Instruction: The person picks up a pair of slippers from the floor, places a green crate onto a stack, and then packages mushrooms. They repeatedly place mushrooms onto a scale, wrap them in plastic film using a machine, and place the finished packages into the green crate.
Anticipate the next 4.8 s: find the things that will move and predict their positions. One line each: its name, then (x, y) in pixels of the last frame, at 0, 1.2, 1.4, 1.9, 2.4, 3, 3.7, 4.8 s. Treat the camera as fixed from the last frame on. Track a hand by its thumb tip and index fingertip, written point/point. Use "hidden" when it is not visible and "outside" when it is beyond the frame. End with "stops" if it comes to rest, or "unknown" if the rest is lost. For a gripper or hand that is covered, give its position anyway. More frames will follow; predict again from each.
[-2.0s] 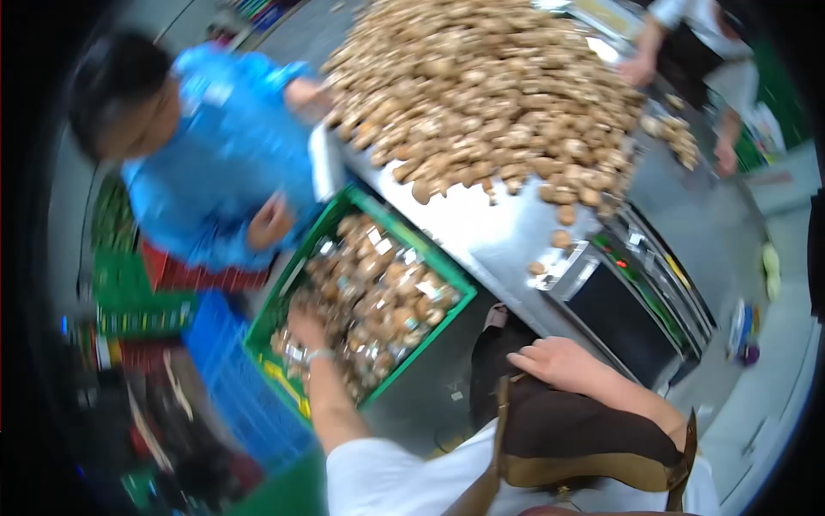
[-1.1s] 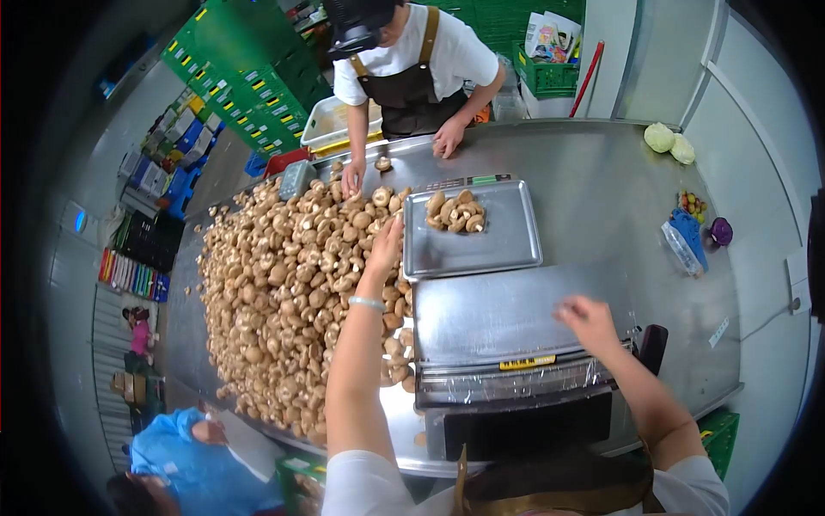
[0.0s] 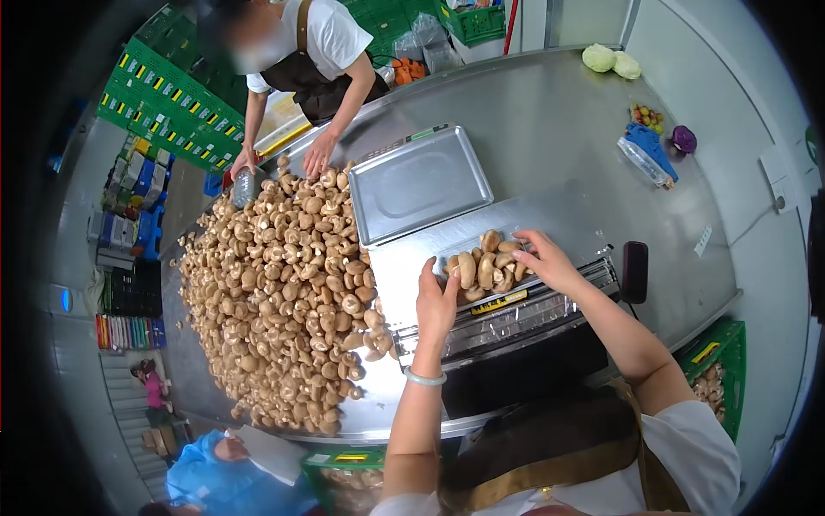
clear tray of shiitake mushrooms: (486, 266) (488, 259) (492, 283) (509, 319) (533, 388) (561, 404) (561, 489) outside
clear plastic wrapping film: (509, 322) (486, 255) (489, 275) (501, 302) (502, 324) stops
left hand: (455, 273)/(430, 261) (434, 235)/(436, 238) (451, 255)/(454, 253) (452, 300)/(453, 310) (491, 369)/(482, 377) (483, 387)/(476, 390) (572, 474)/(582, 452) outside
right hand: (514, 252)/(517, 235) (511, 205)/(512, 203) (504, 241)/(509, 237) (532, 276)/(539, 280) (555, 351)/(561, 355) (623, 378)/(626, 376) (554, 463)/(544, 470) (421, 512)/(406, 504)

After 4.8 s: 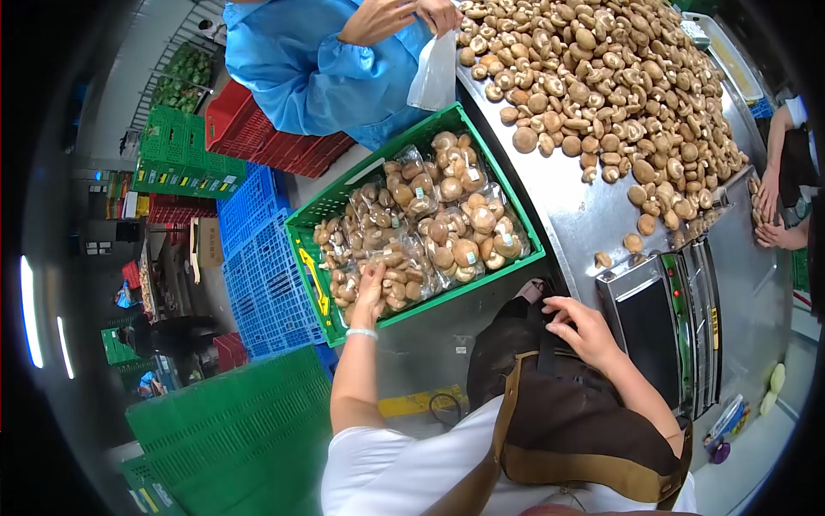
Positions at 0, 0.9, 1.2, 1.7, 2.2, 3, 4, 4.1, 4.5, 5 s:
clear tray of shiitake mushrooms: (761, 209) (761, 209) (761, 209) (761, 216) (753, 296) (742, 323) (728, 341) (736, 353) (674, 372) (660, 383)
clear plastic wrapping film: (700, 322) (700, 322) (700, 322) (700, 322) (700, 322) (701, 335) (712, 331) (719, 341) (698, 331) (698, 331)
left hand: (382, 263)/(385, 258) (619, 188)/(622, 175) (747, 182)/(744, 179) (761, 188)/(754, 177) (752, 269)/(748, 251) (714, 291)/(707, 288) (742, 304)/(734, 300) (752, 316)/(742, 312) (691, 335)/(673, 330) (660, 317)/(662, 310)
right hand: (550, 329)/(550, 303) (659, 365)/(663, 352) (736, 356)/(741, 348) (771, 236)/(773, 245) (757, 317)/(762, 320) (714, 389)/(708, 394) (743, 353)/(734, 357) (750, 365)/(740, 370) (697, 386)/(683, 392) (671, 420)/(672, 420)

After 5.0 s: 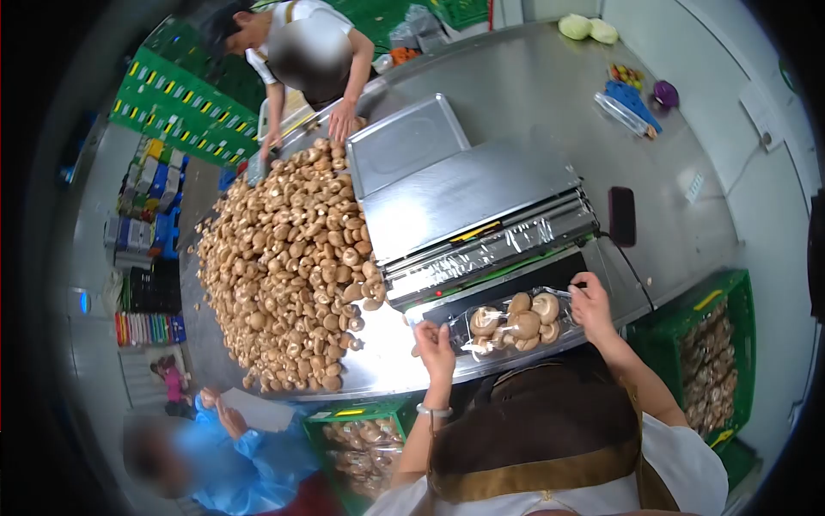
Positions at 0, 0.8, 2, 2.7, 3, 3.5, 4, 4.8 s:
clear tray of shiitake mushrooms: (514, 322) (548, 400) outside (373, 507) (371, 494) hidden hidden hidden
left hand: (446, 326)/(437, 326) (543, 373)/(548, 352) outside (367, 512)/(367, 515) (365, 505)/(359, 508) (361, 407)/(331, 398) (374, 320)/(361, 308) (329, 232)/(325, 217)
right hand: (571, 290)/(573, 286) (543, 412)/(535, 401) (466, 473)/(441, 474) (424, 464)/(415, 458) (436, 453)/(428, 446) (516, 368)/(512, 357) (553, 322)/(548, 304) (519, 313)/(516, 306)

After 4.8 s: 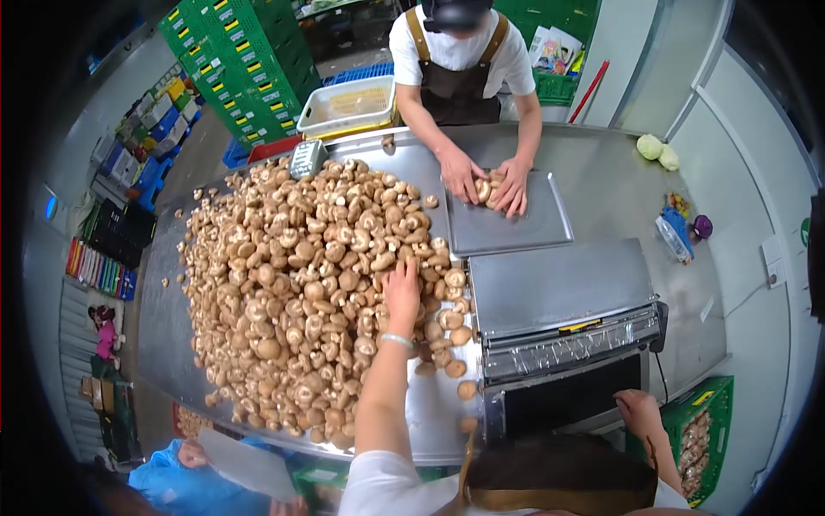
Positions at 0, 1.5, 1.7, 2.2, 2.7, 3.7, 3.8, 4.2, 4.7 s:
clear tray of shiitake mushrooms: (487, 188) (487, 188) (487, 188) (487, 188) (497, 197) (579, 289) (574, 291) (570, 292) (568, 295)
left hand: (410, 277)/(412, 259) (421, 259)/(412, 258) (419, 233)/(426, 239) (448, 197)/(448, 198) (477, 180)/(462, 178) (578, 303)/(567, 277) (580, 307)/(574, 279) (577, 306)/(570, 281) (576, 284)/(570, 266)
right hand: (620, 402)/(619, 397) (633, 368)/(631, 364) (643, 338)/(642, 331) (607, 280)/(601, 270) (532, 189)/(539, 187) (594, 273)/(591, 254) (575, 274)/(569, 259) (571, 262)/(566, 263) (590, 280)/(588, 267)

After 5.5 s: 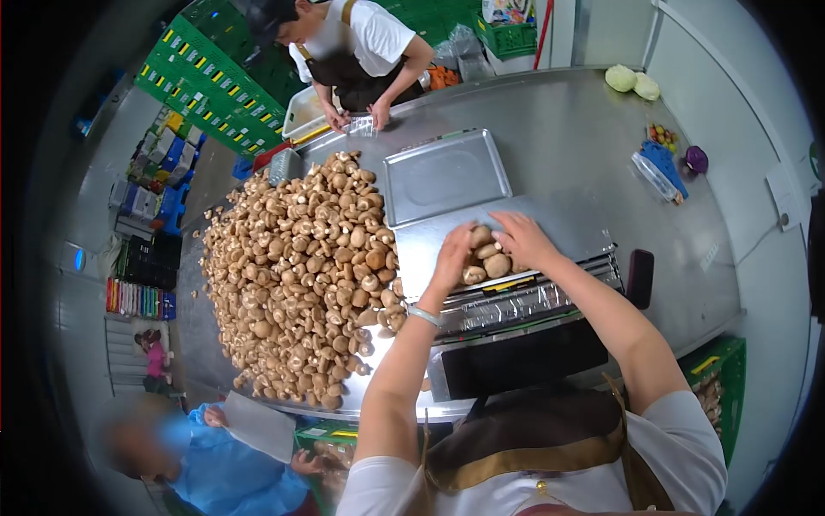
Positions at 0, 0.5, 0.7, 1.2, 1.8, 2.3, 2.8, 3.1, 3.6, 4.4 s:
clear tray of shiitake mushrooms: (490, 254) (491, 252) (491, 252) (491, 252) (503, 286) (521, 365) (543, 390) (554, 384) (538, 479) outside
clear plastic wrapping film: (522, 303) (522, 303) (504, 307) (483, 233) (503, 283) (511, 306) stops
left hand: (465, 235)/(470, 225) (436, 316)/(425, 323) (451, 314)/(443, 321) (433, 218)/(436, 223) (460, 270)/(461, 280) (486, 352)/(478, 357) (470, 373)/(465, 372) (536, 366)/(547, 349) (542, 486)/(570, 455) outside
right hand: (501, 233)/(499, 218) (582, 284)/(594, 282) (563, 291)/(573, 293) (535, 195)/(533, 194) (535, 251)/(541, 259) (552, 338)/(561, 338) (610, 372)/(614, 369) (579, 381)/(585, 371) (541, 452)/(534, 433) (393, 498)/(368, 487)

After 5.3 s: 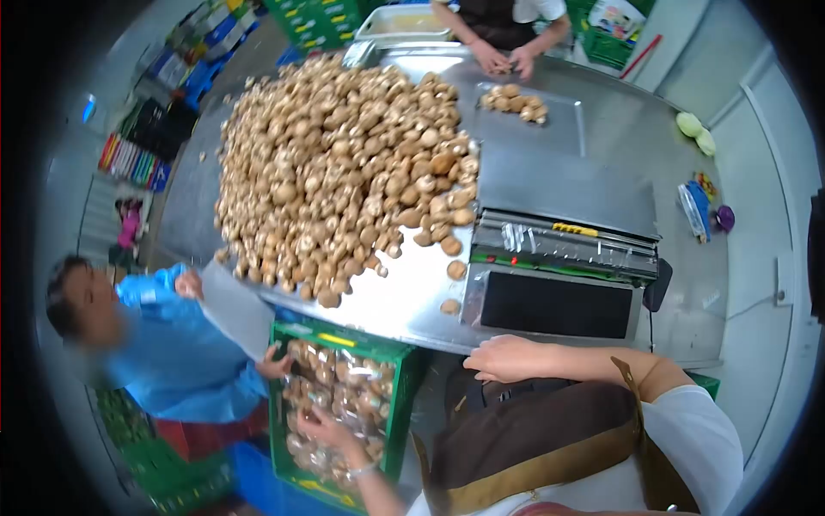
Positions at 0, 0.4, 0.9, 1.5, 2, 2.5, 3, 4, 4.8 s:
clear tray of shiitake mushrooms: (514, 103) (514, 103) (519, 106) (578, 176) (592, 189) (592, 189) (593, 201) (583, 304) (617, 366)
clear plastic wrapping film: (565, 248) (565, 248) (565, 248) (565, 248) (565, 248) (607, 205) (573, 210) (575, 251) (575, 251)
left hand: (317, 407)/(304, 408) (453, 134)/(451, 133) (512, 85)/(489, 83) (571, 163)/(542, 150) (510, 213)/(493, 210) (538, 157)/(538, 167) (554, 173)/(554, 175) (535, 286)/(528, 284) (601, 345)/(610, 319)
right hand: (480, 379)/(480, 367) (596, 249)/(593, 243) (555, 101)/(558, 104) (605, 177)/(605, 166) (645, 237)/(652, 235) (683, 213)/(679, 218) (603, 187)/(601, 190) (608, 297)/(610, 297) (610, 374)/(597, 368)

